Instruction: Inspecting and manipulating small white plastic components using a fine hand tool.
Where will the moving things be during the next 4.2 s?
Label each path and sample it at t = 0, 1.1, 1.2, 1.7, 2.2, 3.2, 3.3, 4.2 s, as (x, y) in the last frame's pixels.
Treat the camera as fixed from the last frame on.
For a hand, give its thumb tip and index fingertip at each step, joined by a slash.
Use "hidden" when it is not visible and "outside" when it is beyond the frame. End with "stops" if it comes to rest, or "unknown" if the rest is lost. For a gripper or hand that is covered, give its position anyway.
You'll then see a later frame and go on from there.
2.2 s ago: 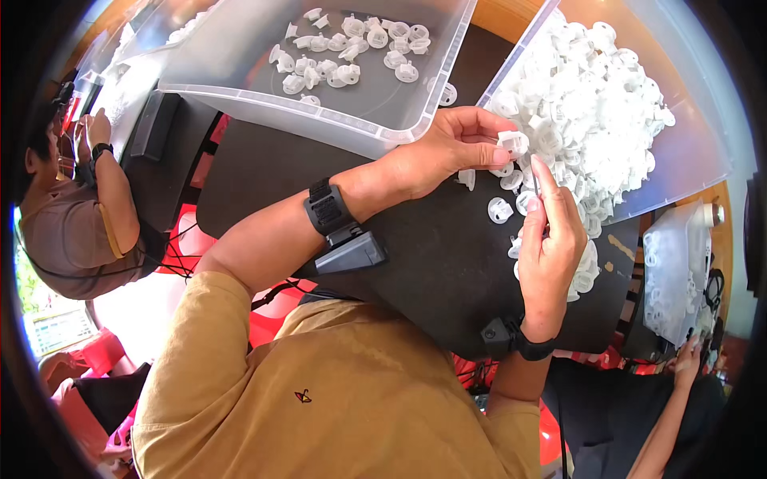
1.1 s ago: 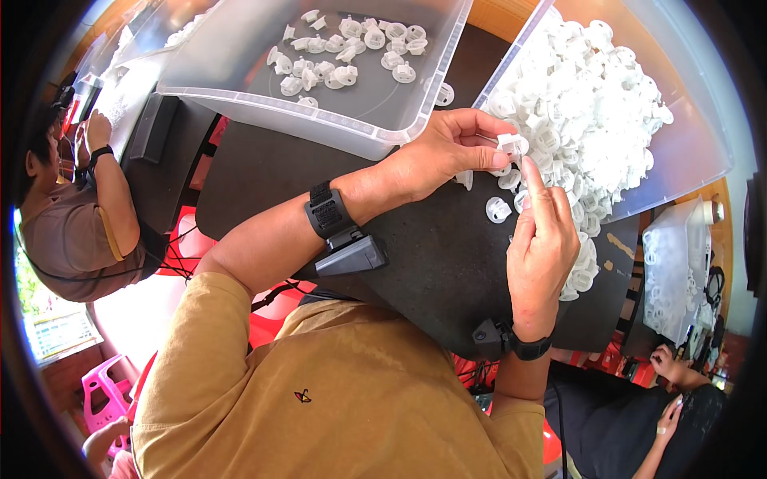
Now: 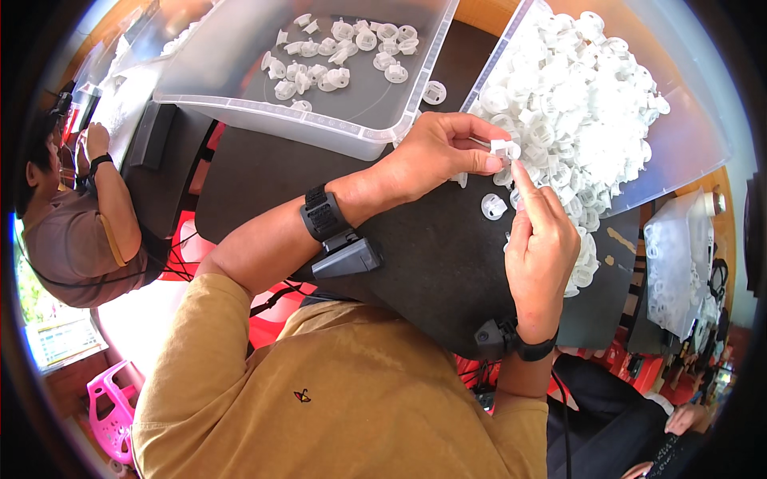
thin metal hand tool with blue handle: hidden (547, 173) (537, 177) hidden hidden hidden hidden (560, 228)
small white plastic cap: (506, 151) (510, 146) (508, 143) (507, 145) (507, 154) (540, 181) (542, 180) (525, 179)
left hand: (498, 166)/(502, 143) (500, 164)/(509, 136) (499, 162)/(508, 133) (498, 167)/(505, 136) (497, 170)/(507, 145) (524, 198)/(551, 148) (522, 198)/(551, 148) (514, 191)/(527, 170)
right hand: (525, 210)/(520, 163) (547, 187)/(549, 149) (541, 191)/(539, 151) (525, 202)/(516, 157) (526, 204)/(515, 160) (496, 203)/(509, 184) (495, 206)/(508, 185) (545, 192)/(551, 178)

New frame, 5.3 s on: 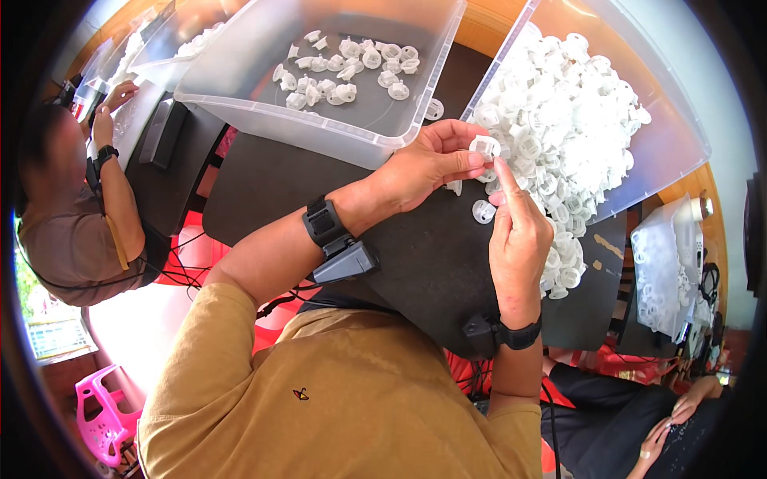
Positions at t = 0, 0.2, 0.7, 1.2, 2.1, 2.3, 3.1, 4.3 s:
small white plastic cap: (485, 148) (484, 149) (484, 150) (484, 151) (502, 175) (434, 151) (374, 83) (374, 83)
small white plastic cap: (483, 212) (483, 212) (483, 212) (483, 212) (483, 212) (484, 212) (535, 200) (515, 185)
right hand: (504, 201)/(502, 157) (501, 201)/(501, 158) (505, 202)/(502, 161) (502, 205)/(500, 163) (501, 209)/(514, 183) (486, 220)/(494, 200) (541, 204)/(537, 189) (526, 192)/(525, 189)

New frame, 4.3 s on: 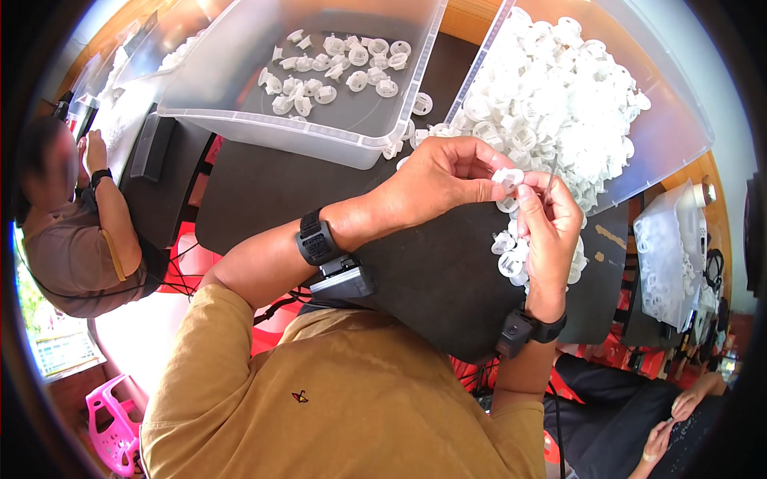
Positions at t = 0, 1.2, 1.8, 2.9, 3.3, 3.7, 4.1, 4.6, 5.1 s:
thin metal hand tool with blue handle: (549, 192) (553, 199) (542, 202) (510, 180) (510, 180) (509, 180) (510, 181) (509, 184) (520, 182)
small white plastic cap: (508, 181) (505, 189) (500, 195) (489, 150) (491, 153) (491, 152) (491, 152) (490, 155) (488, 164)
left hand: (504, 190)/(510, 174) (498, 198)/(504, 184) (496, 208)/(505, 194) (483, 161)/(489, 141) (484, 166)/(488, 144) (485, 165)/(488, 143) (485, 168)/(489, 145) (483, 169)/(489, 148) (482, 175)/(490, 157)
right hand: (521, 186)/(520, 183) (514, 192)/(521, 187) (512, 195)/(516, 200) (515, 189)/(510, 155) (515, 193)/(507, 157) (517, 196)/(508, 158) (516, 197)/(508, 159) (514, 196)/(505, 161) (516, 209)/(503, 165)

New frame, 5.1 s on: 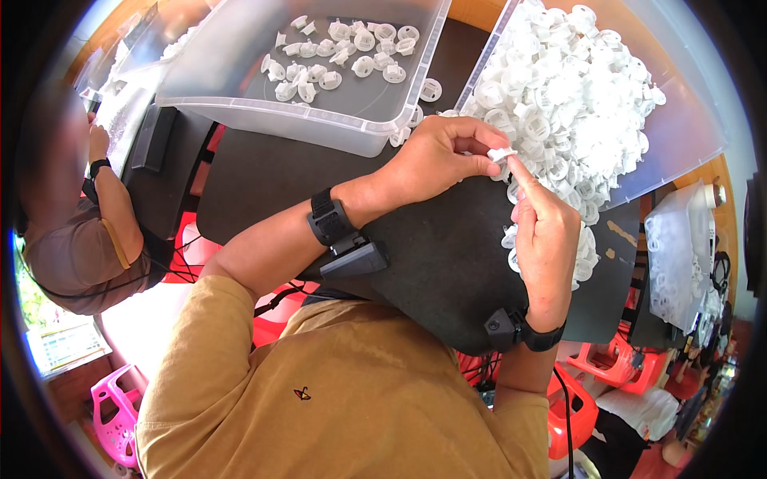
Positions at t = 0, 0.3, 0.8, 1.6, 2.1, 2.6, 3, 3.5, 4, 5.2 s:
thin metal hand tool with blue handle: (534, 174) (540, 173) (525, 168) (528, 169) (521, 172) (521, 171) (519, 172) (515, 172) (518, 170) (534, 170)
small white plastic cap: (501, 154) (506, 141) (509, 137) (512, 138) (509, 143) (508, 142) (509, 144) (505, 143) stops
left hand: (494, 165)/(503, 147) (496, 149)/(501, 132) (498, 143)/(504, 129) (499, 145)/(507, 132) (501, 153)/(504, 135) (499, 155)/(501, 134) (502, 160)/(502, 137) (501, 160)/(500, 139) (497, 157)/(501, 134) (496, 145)/(508, 132)
right hand: (529, 202)/(516, 155) (546, 188)/(542, 146) (535, 189)/(527, 146) (534, 187)/(532, 149) (531, 192)/(523, 154) (536, 198)/(527, 155) (532, 190)/(525, 152) (531, 191)/(519, 155) (531, 190)/(525, 153) (542, 187)/(537, 154)

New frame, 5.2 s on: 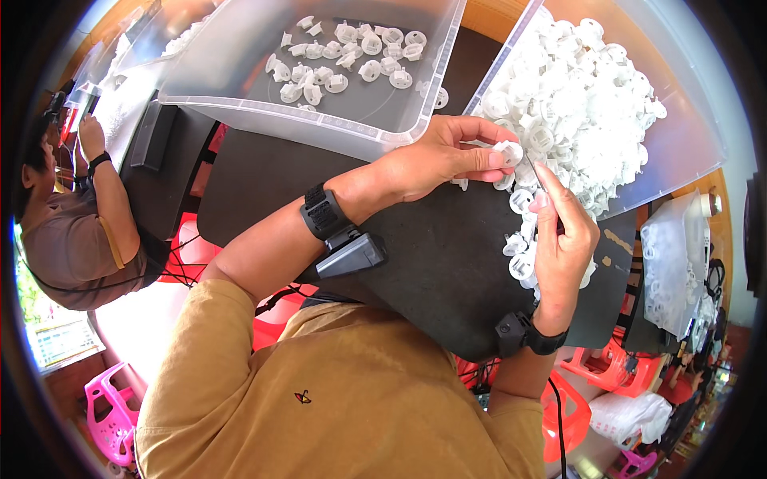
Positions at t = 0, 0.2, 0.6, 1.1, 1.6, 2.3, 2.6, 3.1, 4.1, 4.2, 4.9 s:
thin metal hand tool with blue handle: (538, 181) (532, 178) (527, 178) (525, 181) (521, 177) (521, 177) (521, 179) (524, 179) (533, 185) (563, 201) (602, 206)
small white plastic cap: (507, 153) (508, 151) (506, 154) (505, 154) (505, 154) (505, 155) (504, 157) (507, 154) (509, 156) (520, 161) (551, 186)
right hand: (545, 198)/(541, 165) (542, 200)/(536, 162) (542, 205)/(533, 165) (538, 207)/(531, 167) (538, 212)/(529, 166) (536, 212)/(529, 165) (536, 213)/(526, 168) (540, 214)/(531, 168) (540, 214)/(540, 172) (541, 201)/(559, 165) (573, 202)/(568, 186)

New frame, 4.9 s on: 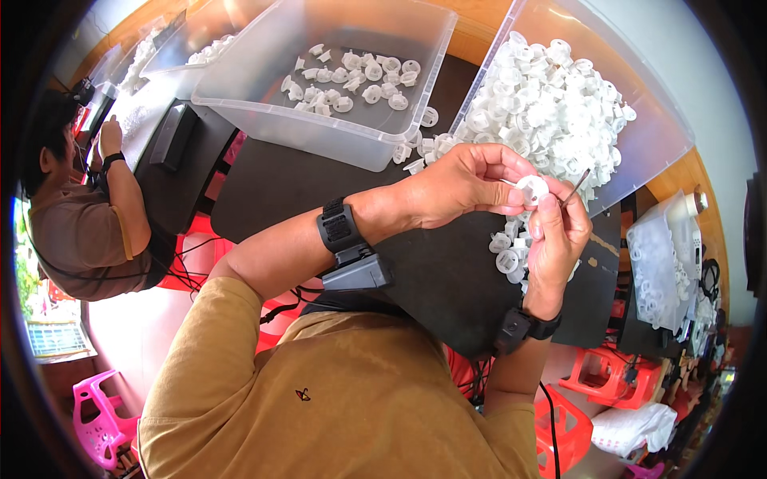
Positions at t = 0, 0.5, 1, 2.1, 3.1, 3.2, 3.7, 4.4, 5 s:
thin metal hand tool with blue handle: (572, 194) (553, 195) hidden (544, 190) (534, 196) stops
small white plastic cap: (531, 190) (463, 34) hidden (370, 123) stops
small white plastic cap: hidden (490, 186) (490, 186) (509, 177) (506, 183) (506, 183) (505, 189) stops
left hand: (519, 195)/(534, 179) (449, 65)/(451, 23) (460, 188)/(480, 175) (497, 190)/(506, 172) (497, 192)/(508, 180) (498, 194)/(509, 182) (497, 197)/(509, 187) (501, 199)/(510, 190) (502, 202)/(512, 195)
right hand: (545, 193)/(541, 180) (536, 185)/(539, 166) (488, 193)/(494, 180) (515, 189)/(521, 179) (508, 202)/(518, 182) (508, 202)/(518, 183) (510, 203)/(519, 192) (506, 201)/(513, 198) (507, 198)/(521, 206)

